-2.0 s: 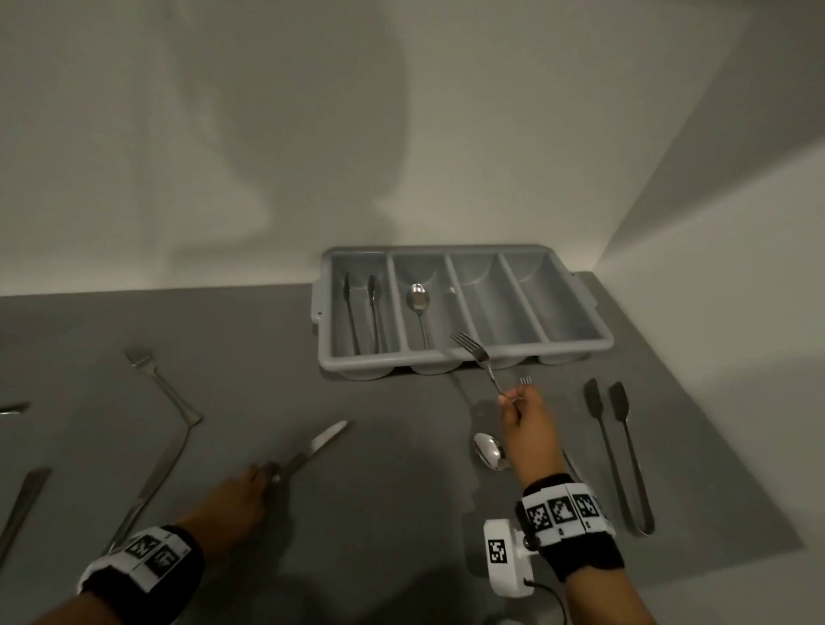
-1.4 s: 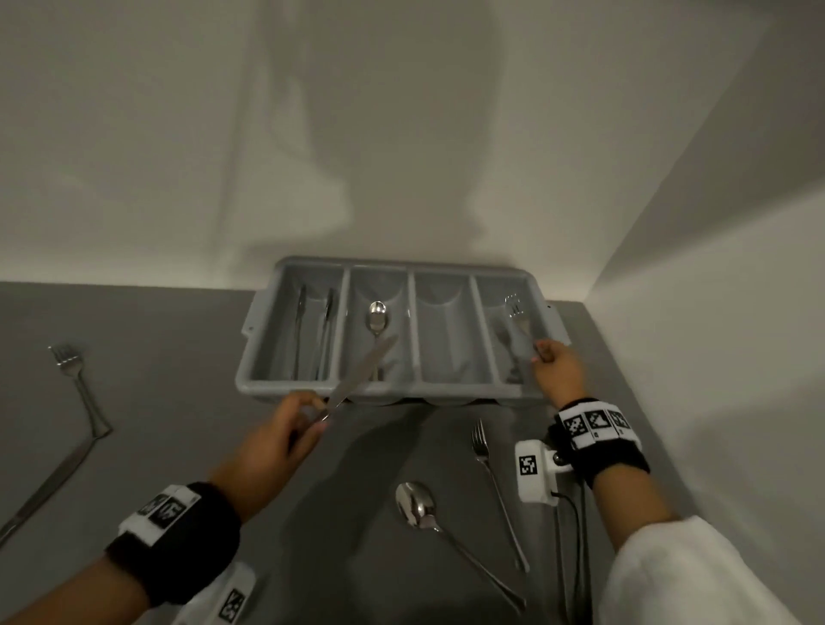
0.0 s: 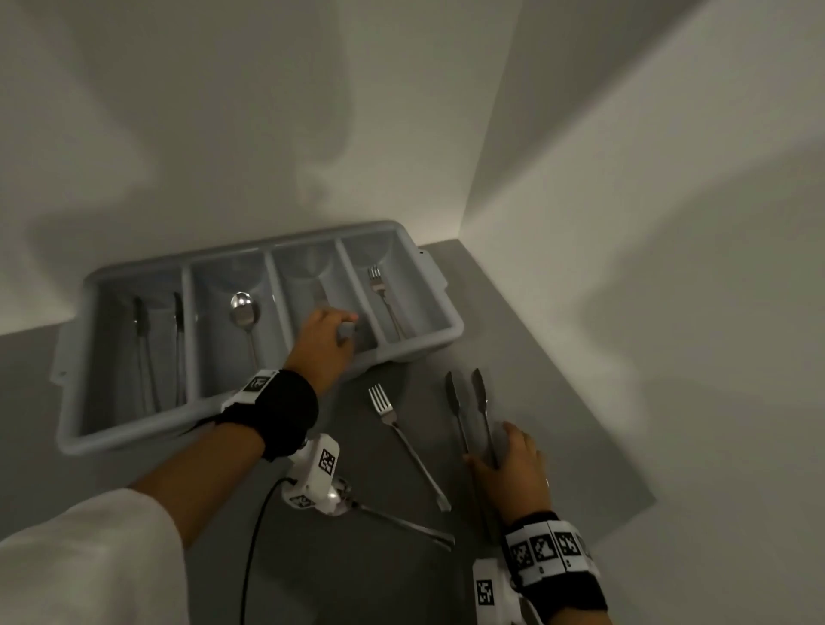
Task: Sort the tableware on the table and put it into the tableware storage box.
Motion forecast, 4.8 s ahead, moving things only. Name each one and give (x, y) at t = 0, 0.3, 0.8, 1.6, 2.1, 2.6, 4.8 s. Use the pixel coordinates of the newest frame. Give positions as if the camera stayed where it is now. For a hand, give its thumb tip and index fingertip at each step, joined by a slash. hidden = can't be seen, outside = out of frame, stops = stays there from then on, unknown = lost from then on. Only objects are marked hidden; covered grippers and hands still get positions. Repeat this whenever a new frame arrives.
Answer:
metal tongs: (480, 445) (475, 451) (473, 431) (140, 327) (139, 360) hidden (152, 357)
silver spoon: (380, 515) (380, 515) (339, 544) (46, 609) outside (157, 310) (246, 335)
left hand: (344, 340)/(353, 320) (360, 473)/(363, 476) (344, 516)/(335, 511) outside/(43, 583) outside (156, 323)/(171, 304) unknown
right hand: (467, 456)/(500, 423) (462, 483)/(490, 464) (457, 475)/(484, 448) (129, 359)/(148, 324) (112, 399)/(138, 363) (336, 447)/(328, 435) unknown

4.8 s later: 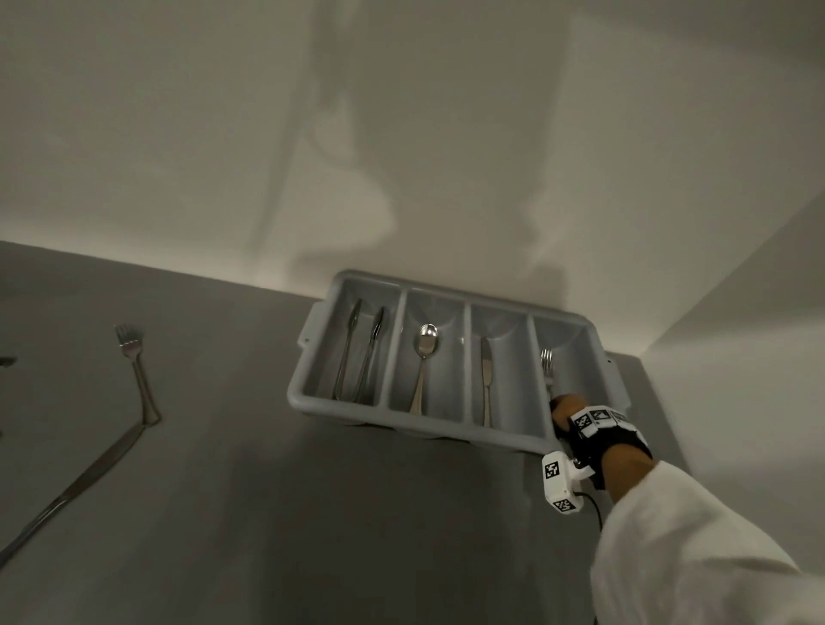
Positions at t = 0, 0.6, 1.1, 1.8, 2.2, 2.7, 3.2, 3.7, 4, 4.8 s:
silver table knife: (67, 496) (67, 496) (4, 497) outside outside (24, 496) (328, 511) (654, 499) (676, 477) (526, 377)
silver table knife: outside outside outside outside outside outside (280, 364) (496, 372) (493, 378) (492, 385)

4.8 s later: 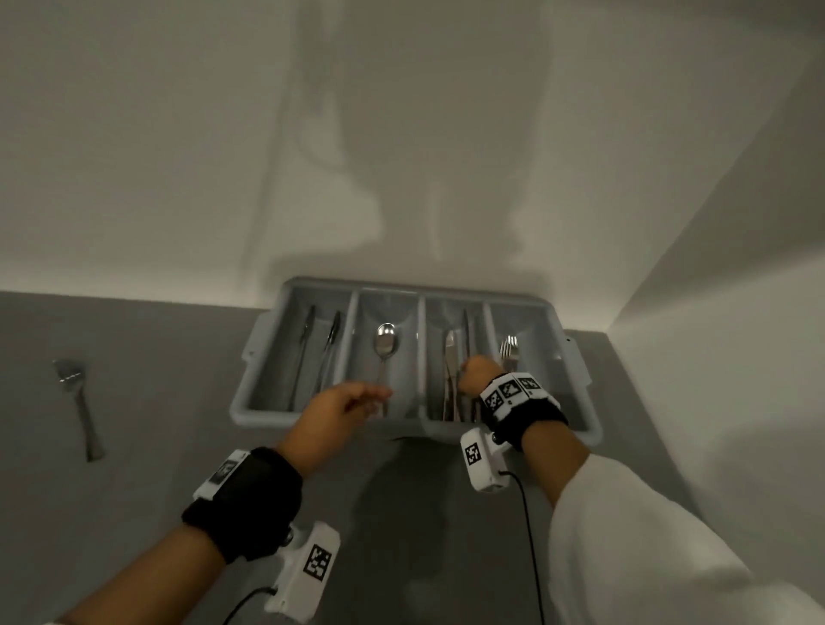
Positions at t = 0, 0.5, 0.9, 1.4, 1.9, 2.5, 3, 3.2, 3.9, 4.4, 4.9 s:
silver table knife: (468, 365) (444, 368) hidden hidden hidden hidden hidden hidden (445, 373) stops
silver fork: (81, 410) (81, 410) (81, 410) (74, 398) (39, 413) outside outside (39, 395) (477, 461) (558, 445) (541, 362)
small silver fork: outside outside outside outside outside outside outside (34, 395) (477, 464) (561, 447) (543, 364)
silver spoon: outside outside outside outside outside outside outside outside (332, 378) (382, 367) (393, 368)
left hand: (372, 402)/(395, 391) (56, 538)/(79, 522) outside outside outside outside outside outside (317, 396)/(337, 384) (391, 386)/(387, 384) (377, 394)/(403, 389)
right hand: (459, 380)/(464, 381) (429, 380)/(438, 376) (174, 408)/(181, 392) (60, 432)/(79, 431) (44, 425)/(32, 432) outside outside (22, 421)/(42, 422) (481, 506)/(478, 506) (572, 480)/(570, 478) (548, 381)/(546, 377)

